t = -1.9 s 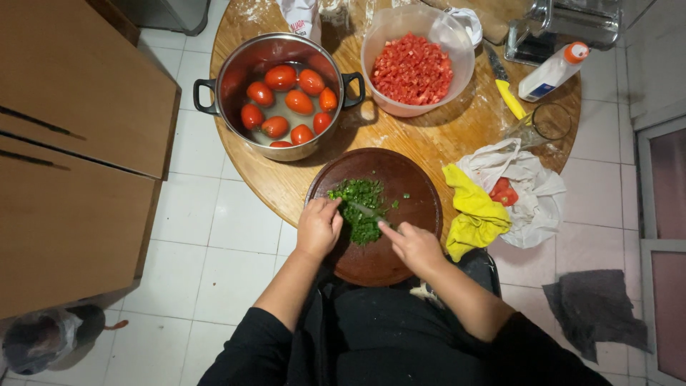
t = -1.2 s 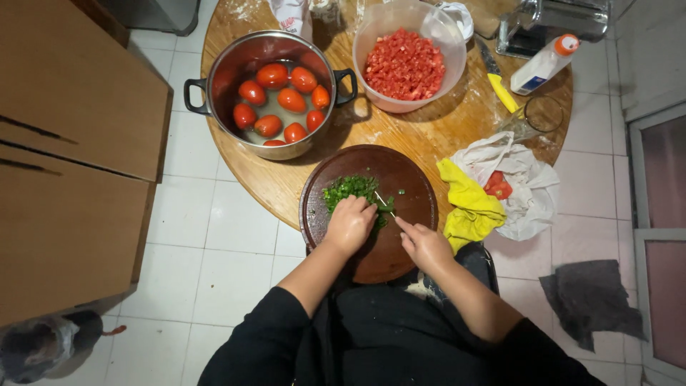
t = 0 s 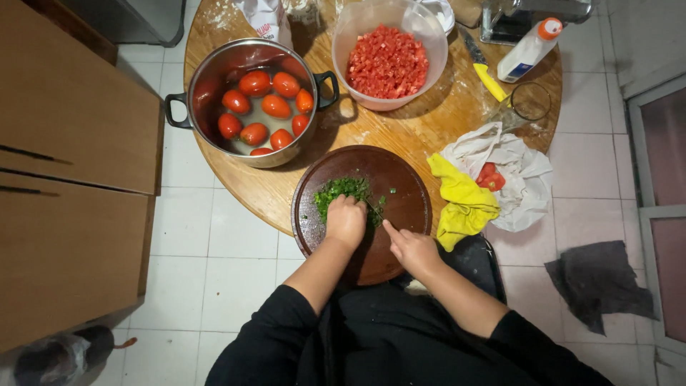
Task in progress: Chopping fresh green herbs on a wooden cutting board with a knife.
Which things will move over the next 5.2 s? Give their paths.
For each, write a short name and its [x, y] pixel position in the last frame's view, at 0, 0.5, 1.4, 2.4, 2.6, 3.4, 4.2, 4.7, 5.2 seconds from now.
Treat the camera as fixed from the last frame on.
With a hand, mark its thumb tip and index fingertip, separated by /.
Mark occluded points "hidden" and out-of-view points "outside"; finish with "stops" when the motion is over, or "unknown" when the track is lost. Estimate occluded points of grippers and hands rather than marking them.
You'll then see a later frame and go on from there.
black-handled knife: [384, 221] [379, 219] [379, 226] [374, 221] [393, 217] [385, 218] [388, 218] [400, 211] [398, 221]
pile of chopped green herbs: [344, 197] [345, 199] [352, 200] [349, 198] [341, 199] [337, 205] stops
left hand: [360, 212]/[358, 214] [363, 212]/[359, 216] [358, 215]/[357, 217] [357, 218]/[355, 218] [364, 215]/[365, 208] [368, 210]/[367, 213] [374, 209]/[373, 211] [372, 211]/[370, 212] [383, 207]/[381, 208]
right hand: [394, 244]/[385, 221] [388, 244]/[379, 220] [389, 249]/[380, 228] [384, 242]/[375, 222] [400, 241]/[393, 218] [392, 242]/[385, 220] [394, 241]/[390, 218] [405, 237]/[400, 213] [403, 245]/[399, 223]

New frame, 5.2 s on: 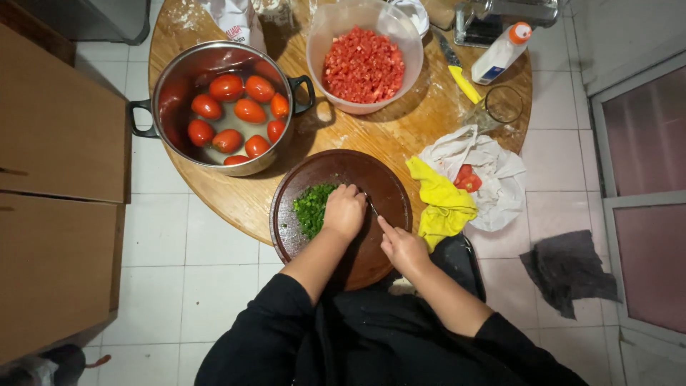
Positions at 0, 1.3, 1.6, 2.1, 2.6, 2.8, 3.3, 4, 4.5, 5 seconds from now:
black-handled knife: [378, 216] [362, 196] [359, 189] [355, 203] [366, 207] [362, 229] [352, 228] [361, 215] [364, 210] [363, 209]
pile of chopped green herbs: [316, 205] [326, 213] [328, 212] [330, 212] [325, 212] [324, 213] [326, 208] stops
left hand: [363, 202]/[362, 203] [300, 218]/[296, 215] [304, 210]/[293, 194] [319, 217]/[316, 201] [314, 225]/[315, 215] [298, 226]/[300, 213] [304, 232]/[305, 219] [305, 225]/[305, 212] [304, 224]/[305, 212] [311, 222]/[308, 207]
right hand: [384, 239]/[380, 218] [369, 207]/[365, 196] [364, 196]/[361, 187] [367, 214]/[355, 204] [383, 219]/[369, 206] [379, 240]/[365, 228] [367, 240]/[353, 229] [370, 221]/[369, 213] [379, 218]/[379, 210] [377, 223]/[376, 212]

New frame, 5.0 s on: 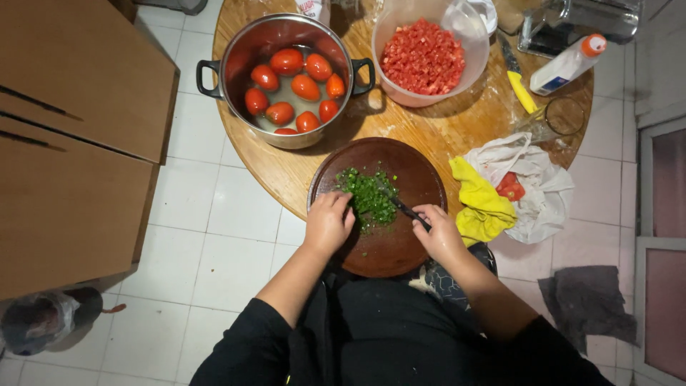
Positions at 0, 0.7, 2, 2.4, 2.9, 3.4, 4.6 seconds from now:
black-handled knife: [402, 206] [413, 195] [406, 197] [391, 201] [405, 214] [409, 212] [409, 218]
pile of chopped green herbs: [368, 196] [375, 195] [385, 195] [367, 189] [364, 197] stops
left hand: [350, 211]/[349, 196] [366, 200]/[365, 194] [378, 180]/[377, 178] [379, 219]/[393, 195] [369, 205]/[372, 180] [392, 225]/[402, 197] [362, 231]/[371, 209]
right hand: [414, 222]/[415, 210] [422, 210]/[417, 195] [412, 209]/[408, 194] [399, 213]/[400, 207] [416, 227]/[417, 222] [418, 225]/[415, 212] [429, 234]/[427, 222]

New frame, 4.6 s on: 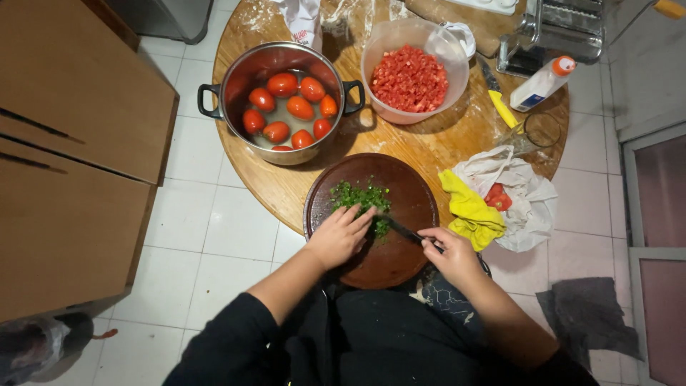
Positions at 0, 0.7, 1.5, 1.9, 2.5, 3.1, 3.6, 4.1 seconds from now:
black-handled knife: [404, 229] [393, 230] [396, 232] [397, 231] [391, 238] [390, 247] [388, 251] [396, 241]
left hand: [360, 243]/[368, 222] [359, 249]/[368, 232] [358, 246]/[361, 224] [356, 234]/[362, 222] [313, 203]/[355, 210] [306, 205]/[355, 211] stops
right hand: [424, 244]/[421, 234] [412, 239]/[409, 230] [419, 248]/[416, 236] [418, 246]/[415, 237] [406, 252]/[403, 241] [402, 257]/[400, 247] [401, 261]/[398, 251] [410, 255]/[410, 244]

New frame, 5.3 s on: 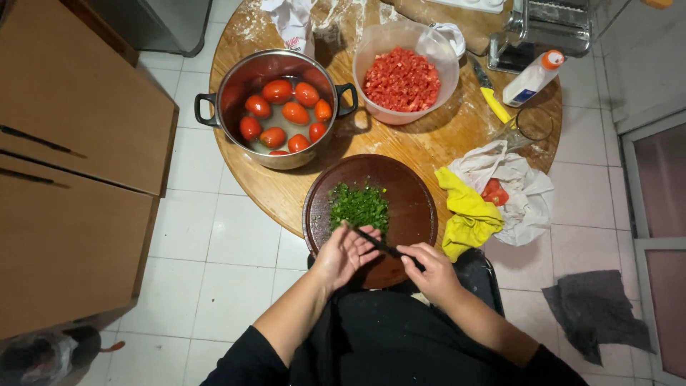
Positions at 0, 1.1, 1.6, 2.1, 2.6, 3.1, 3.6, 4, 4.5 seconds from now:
black-handled knife: [385, 248] [404, 209] [416, 210] stops
yellow cloth: [468, 213] [468, 213] [470, 209] [493, 203] [538, 223] [574, 229] [593, 256] [587, 250] [591, 242]
left hand: [342, 220]/[373, 227] [337, 221]/[350, 223] [341, 220]/[352, 222] [395, 229]/[401, 224] [490, 214]/[515, 237] [522, 221]/[536, 210] [537, 245]/[564, 250] [533, 251]/[548, 255] [525, 255]/[539, 230]
right hand: [404, 259]/[401, 248] [413, 235]/[415, 219] [463, 220]/[476, 202] [526, 207]/[526, 205] [507, 242]/[502, 228] [537, 278]/[553, 258] [542, 263]/[557, 243] [523, 262]/[531, 247] [495, 266]/[509, 254]

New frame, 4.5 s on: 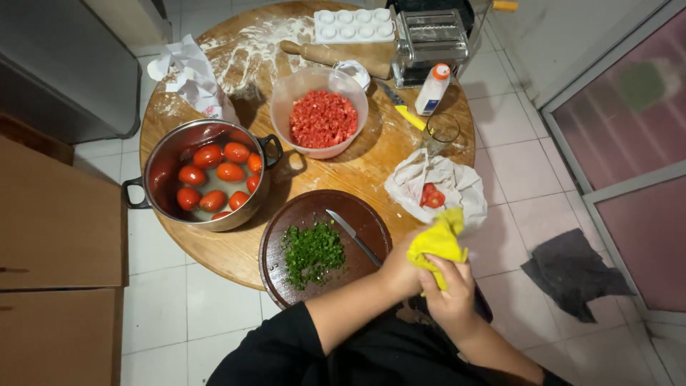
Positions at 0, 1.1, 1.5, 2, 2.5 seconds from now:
yellow cloth: [439, 244] [388, 203] [375, 209] stops
left hand: [445, 253]/[451, 227] [266, 254]/[264, 246] [223, 259]/[227, 252] [225, 248]/[209, 211] [238, 270]/[226, 226]
right hand: [422, 270]/[430, 255] [396, 231]/[398, 213] [409, 221]/[420, 208] [416, 207]/[396, 176] [296, 271]/[283, 223]

